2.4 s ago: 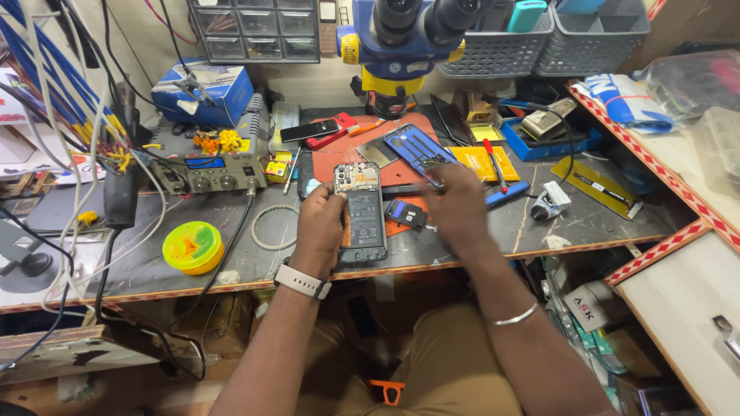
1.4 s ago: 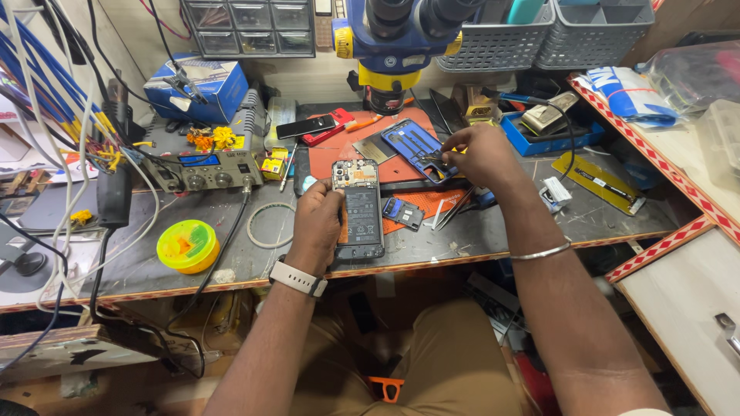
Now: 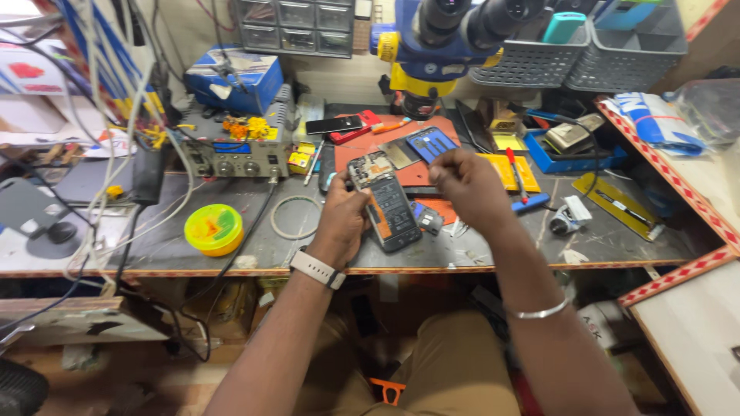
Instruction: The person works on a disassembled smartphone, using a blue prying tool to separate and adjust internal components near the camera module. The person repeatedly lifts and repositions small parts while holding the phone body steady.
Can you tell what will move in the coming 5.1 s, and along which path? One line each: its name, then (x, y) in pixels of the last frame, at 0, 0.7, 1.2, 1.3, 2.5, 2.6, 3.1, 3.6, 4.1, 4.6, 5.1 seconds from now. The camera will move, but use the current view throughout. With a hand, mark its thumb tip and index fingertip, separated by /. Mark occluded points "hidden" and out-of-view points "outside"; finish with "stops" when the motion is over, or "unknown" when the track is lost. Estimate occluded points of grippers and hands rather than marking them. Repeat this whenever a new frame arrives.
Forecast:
left hand: (367, 192)/(361, 174) (379, 199)/(377, 173) (388, 197)/(387, 171) (387, 198)/(386, 171) (388, 194)/(388, 172) (387, 195)/(387, 174) (390, 195)/(393, 172) (387, 192)/(386, 172) stops
right hand: (431, 173)/(432, 171) (384, 185)/(385, 177) (384, 187)/(382, 179) (384, 187)/(383, 180) (386, 189)/(381, 182) (385, 189)/(381, 183) (384, 189)/(383, 186) (387, 191)/(385, 183) (385, 192)/(380, 183) (386, 201)/(385, 196) (388, 195)/(378, 183)

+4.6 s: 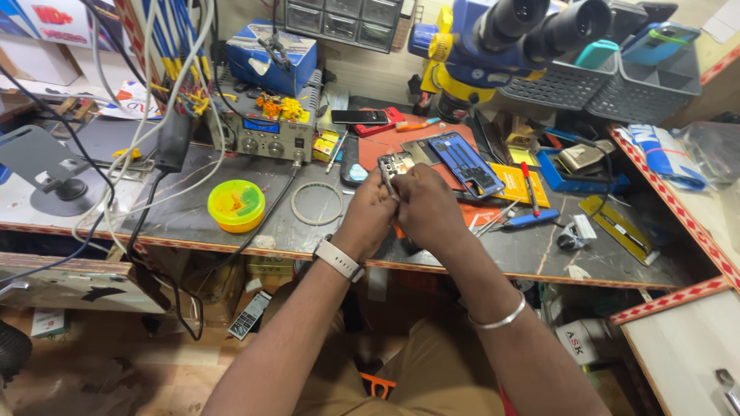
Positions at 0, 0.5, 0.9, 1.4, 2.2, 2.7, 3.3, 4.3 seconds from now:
right hand: (400, 198)/(399, 194) (402, 192)/(395, 179) (403, 192)/(396, 180) (398, 197)/(396, 187) (403, 198)/(393, 179) (402, 200)/(395, 181) (405, 201)/(398, 187) (405, 189)/(409, 173)

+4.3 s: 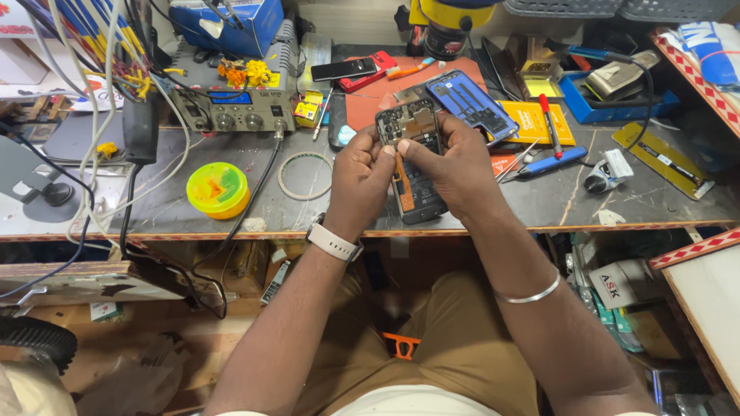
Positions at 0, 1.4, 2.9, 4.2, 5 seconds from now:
opened smartphone body: (414, 162) (407, 167) (399, 170) (408, 171) (414, 177)
black and blue motherboard cover: hidden (450, 175) (444, 174) (468, 139) (404, 136)
left hand: (392, 150)/(399, 130) (391, 152)/(394, 132) (379, 156)/(370, 133) (389, 156)/(383, 129) (390, 139)/(392, 133)
right hand: (402, 145)/(406, 126) (483, 119)/(502, 97) (442, 193)/(462, 178) (470, 146)/(476, 133) (411, 128)/(423, 112)

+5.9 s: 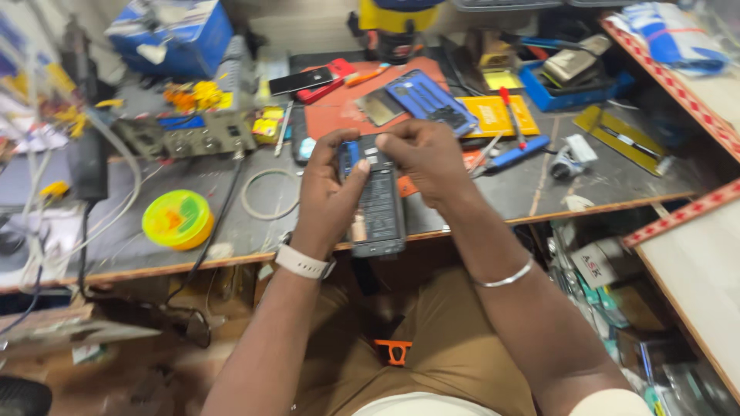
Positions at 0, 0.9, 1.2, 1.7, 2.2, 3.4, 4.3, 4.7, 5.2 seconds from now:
opened smartphone body: (375, 195) (357, 196) (358, 196) (365, 190) (366, 183) (363, 217) (383, 192) stops
black and blue motherboard cover: (363, 155) (346, 157) (347, 158) (351, 152) (351, 146) (348, 175) (373, 154) stops
blue-handled screwdriver: (516, 154) (526, 137) (530, 132) (505, 169) (434, 340) hidden (517, 71) (501, 82) (522, 81)
left hand: (365, 167)/(356, 135) (348, 163)/(341, 138) (351, 163)/(343, 139) (354, 160)/(344, 134) (351, 158)/(342, 127) (352, 186)/(338, 158) (375, 166)/(368, 135) stops
right hand: (381, 140)/(379, 141) (503, 167)/(483, 158) (517, 134)/(533, 102) (496, 167)/(499, 138) (402, 344)/(396, 336) (368, 302)/(364, 288) (479, 93)/(488, 88) (465, 108)/(481, 97) (489, 104)/(487, 104)

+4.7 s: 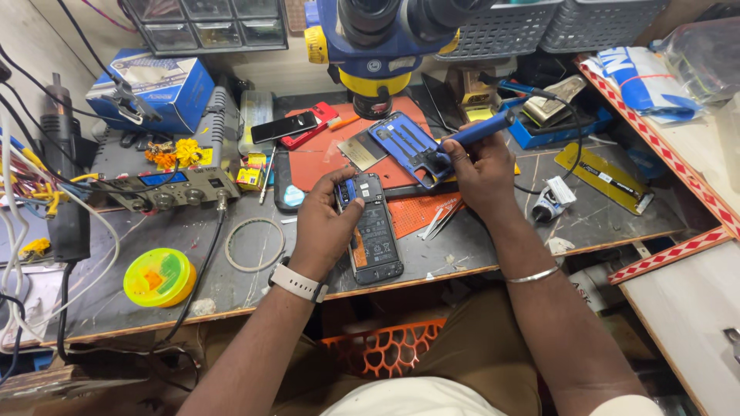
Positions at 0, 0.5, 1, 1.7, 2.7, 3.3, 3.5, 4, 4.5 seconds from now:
opened smartphone body: (370, 228) (371, 228) (371, 229) (371, 223) (373, 221) (368, 222) (365, 218) (372, 213) (374, 212)
black and blue motherboard cover: (360, 191) (360, 191) (361, 191) (360, 187) (362, 185) (358, 185) (365, 180) (369, 176) (372, 176)
blue-handled screwdriver: (478, 132) (496, 138) (521, 158) (468, 229) (437, 291) (466, 110) (462, 124) (467, 127) (479, 127)
left hand: (362, 202)/(355, 172) (360, 204)/(356, 174) (361, 203)/(342, 166) (361, 199)/(350, 168) (362, 196)/(351, 166) (360, 194)/(348, 164) (364, 189)/(353, 160) (367, 185)/(360, 158) (370, 185)/(365, 170)
right hand: (449, 144)/(464, 132) (471, 143)/(470, 141) (494, 151)/(511, 146) (455, 231)/(459, 211) (424, 298)/(422, 278) (455, 122)/(475, 96) (449, 138)/(470, 111) (454, 137)/(477, 115) (462, 125)/(465, 112)

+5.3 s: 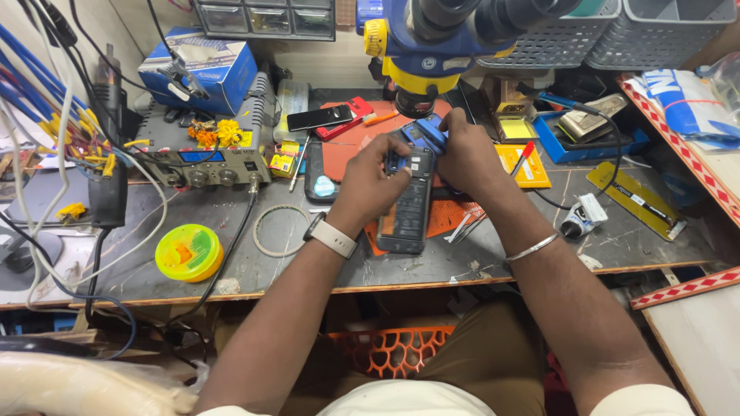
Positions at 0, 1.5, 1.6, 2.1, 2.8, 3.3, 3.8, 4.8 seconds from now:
opened smartphone body: (406, 202) (408, 225) stops
black and blue motherboard cover: (412, 163) (411, 185) stops
blue-handled screwdriver: (430, 135) (435, 188) (431, 188) (486, 183) (494, 195) (481, 189) (476, 190) (454, 177)
left hand: (404, 173)/(399, 158) (407, 197)/(406, 160) (407, 197)/(407, 159) (405, 196)/(411, 167) (406, 195)/(412, 166) (406, 193)/(410, 165) (407, 194)/(411, 164) (407, 194)/(421, 173)
right hand: (440, 152)/(447, 124) (422, 201)/(430, 168) (419, 198)/(427, 169) (479, 177)/(466, 177) (471, 191)/(489, 182) (465, 200)/(476, 181) (459, 201)/(469, 183) (444, 190)/(441, 175)

